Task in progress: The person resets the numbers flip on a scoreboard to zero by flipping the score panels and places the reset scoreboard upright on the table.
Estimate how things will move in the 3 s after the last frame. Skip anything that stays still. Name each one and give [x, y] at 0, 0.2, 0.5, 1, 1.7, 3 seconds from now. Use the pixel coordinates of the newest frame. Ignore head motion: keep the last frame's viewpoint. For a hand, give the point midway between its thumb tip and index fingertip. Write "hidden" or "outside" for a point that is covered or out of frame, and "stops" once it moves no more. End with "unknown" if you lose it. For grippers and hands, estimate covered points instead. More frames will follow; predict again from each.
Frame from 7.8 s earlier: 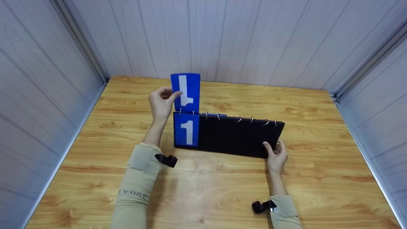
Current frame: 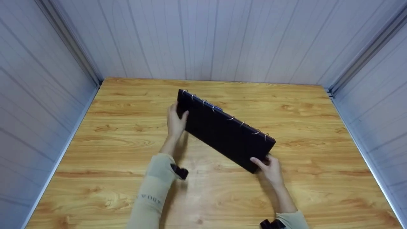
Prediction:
flip scoreboard: hidden [222, 132] [222, 131] [222, 129] [220, 129] [234, 136]

